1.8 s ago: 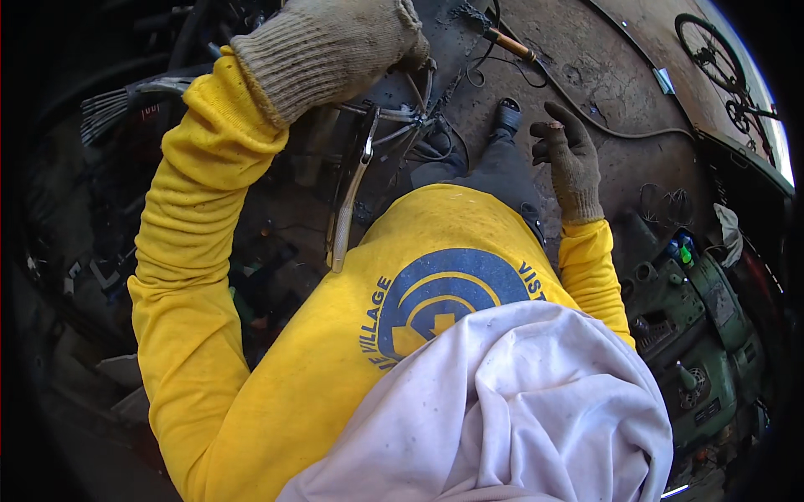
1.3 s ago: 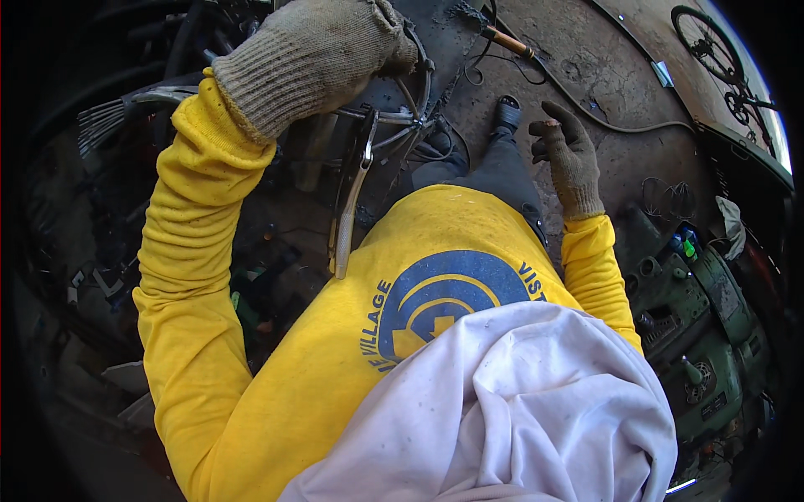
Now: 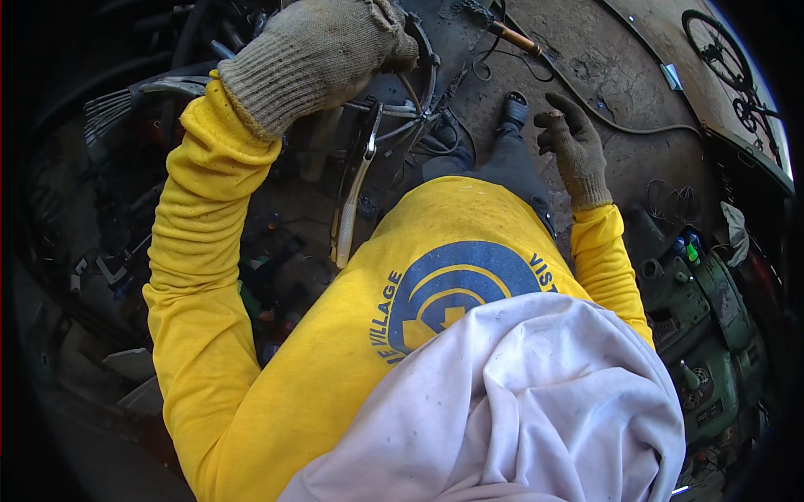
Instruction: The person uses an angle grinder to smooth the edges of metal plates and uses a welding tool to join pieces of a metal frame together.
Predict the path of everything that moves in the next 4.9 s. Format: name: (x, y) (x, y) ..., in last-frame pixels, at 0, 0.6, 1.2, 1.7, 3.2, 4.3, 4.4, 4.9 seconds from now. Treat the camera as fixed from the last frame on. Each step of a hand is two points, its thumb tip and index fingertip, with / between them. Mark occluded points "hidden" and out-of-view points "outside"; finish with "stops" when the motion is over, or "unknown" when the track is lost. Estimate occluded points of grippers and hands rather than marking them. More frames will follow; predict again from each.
left hand: (362, 52)/(398, 49) (366, 58)/(399, 52) (364, 56)/(401, 50) (381, 67)/(399, 64) (374, 65)/(400, 51) (402, 65)/(404, 54) stops
right hand: (551, 111)/(546, 98) (548, 107)/(543, 95) (543, 106)/(540, 94) (477, 85)/(474, 53) (412, 88)/(410, 58) (518, 89)/(508, 78) (513, 97)/(504, 86) (505, 120)/(499, 110)

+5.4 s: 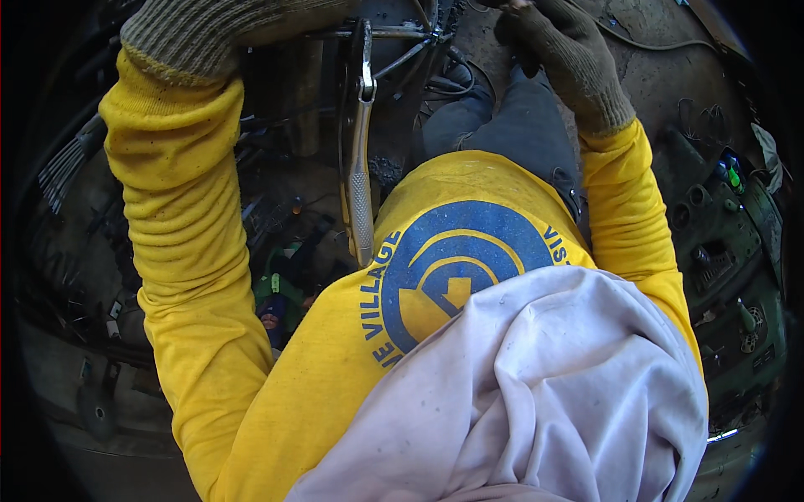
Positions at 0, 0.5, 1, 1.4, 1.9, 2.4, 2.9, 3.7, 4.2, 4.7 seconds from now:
right hand: (511, 1)/(482, 1) outside/(426, 17) (642, 17)/outside (620, 65)/(564, 48) (602, 57)/(555, 44) (592, 58)/(549, 48) (582, 57)/(545, 51) stops

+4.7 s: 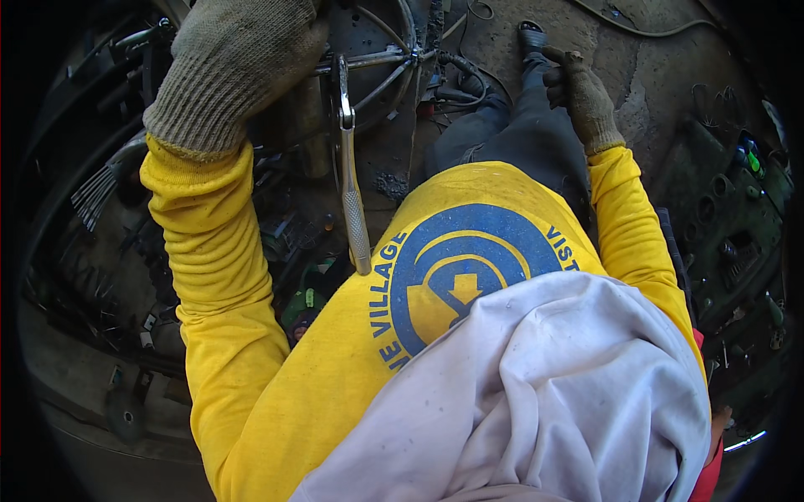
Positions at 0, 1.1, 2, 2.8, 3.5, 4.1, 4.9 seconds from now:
left hand: (314, 5)/outside (340, 2)/outside (320, 10)/outside (324, 55)/(335, 2) (320, 50)/outside (368, 32)/(373, 4) (366, 19)/(361, 0)
right hand: (573, 52)/(542, 52) (393, 61)/(376, 7) (572, 54)/(577, 36) (551, 8)/outside outside unknown

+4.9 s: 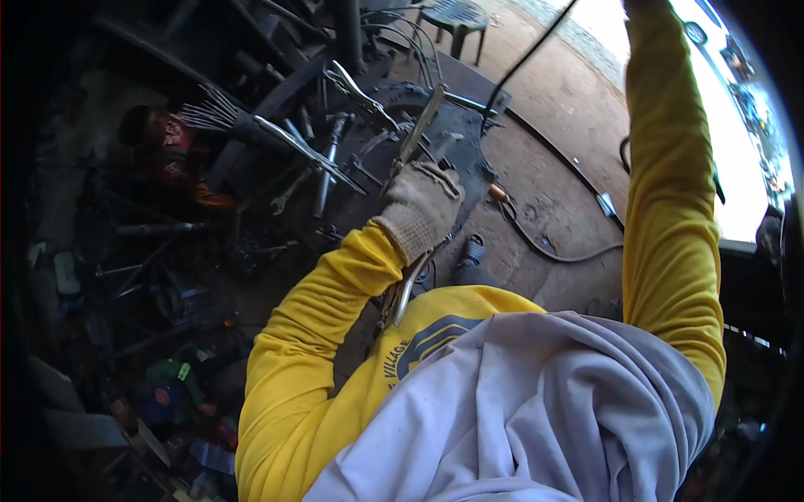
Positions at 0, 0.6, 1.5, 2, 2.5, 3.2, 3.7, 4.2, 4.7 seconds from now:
welding electrode holder with rod: (538, 75) (628, 216) (558, 143) (561, 142) (565, 144) (556, 138) (560, 145) (563, 150) (588, 164)

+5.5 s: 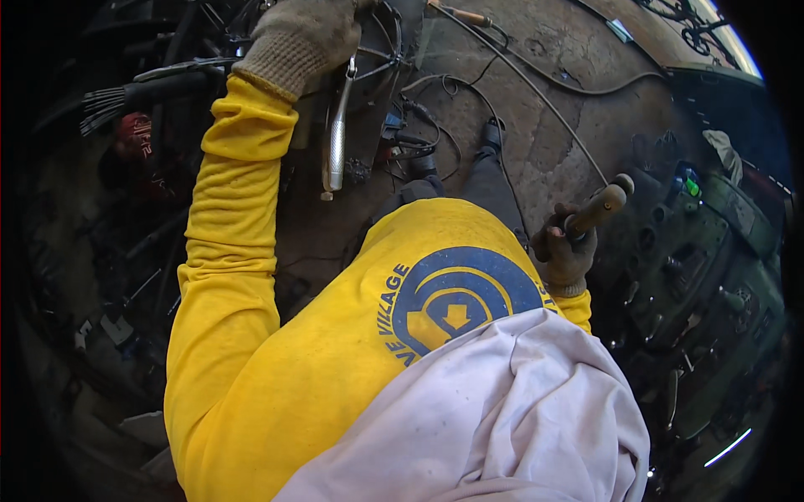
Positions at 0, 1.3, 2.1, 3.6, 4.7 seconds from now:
welding electrode holder with rod: (593, 213) (547, 254) (542, 252) (546, 249) (563, 243)
right hand: (549, 227)/(558, 206) (504, 265)/(518, 244) (502, 268)/(514, 245) (507, 265)/(519, 242) (523, 260)/(532, 243)

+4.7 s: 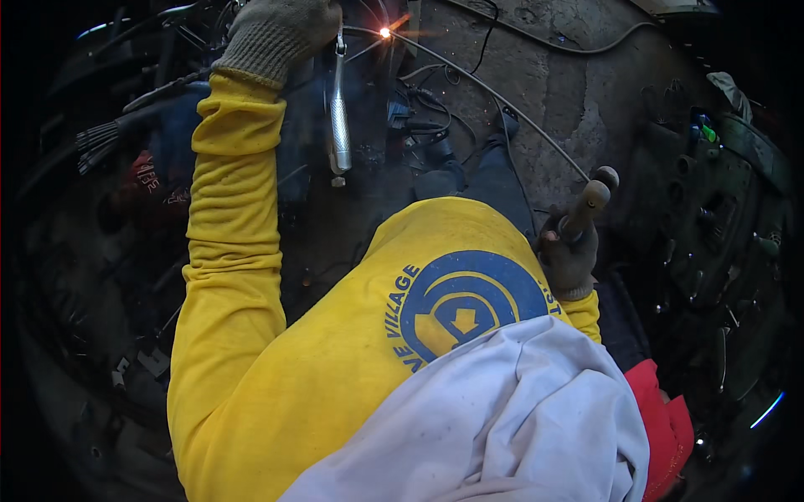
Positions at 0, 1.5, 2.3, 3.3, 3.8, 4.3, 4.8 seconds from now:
welding electrode holder with rod: (584, 210) (656, 125) outside outside outside outside outside
left hand: outside outside (328, 8)/outside (340, 4)/outside (357, 2)/outside stops
right hand: (544, 232)/(551, 212) (613, 146)/(615, 125) (613, 3)/outside outside outside outside outside

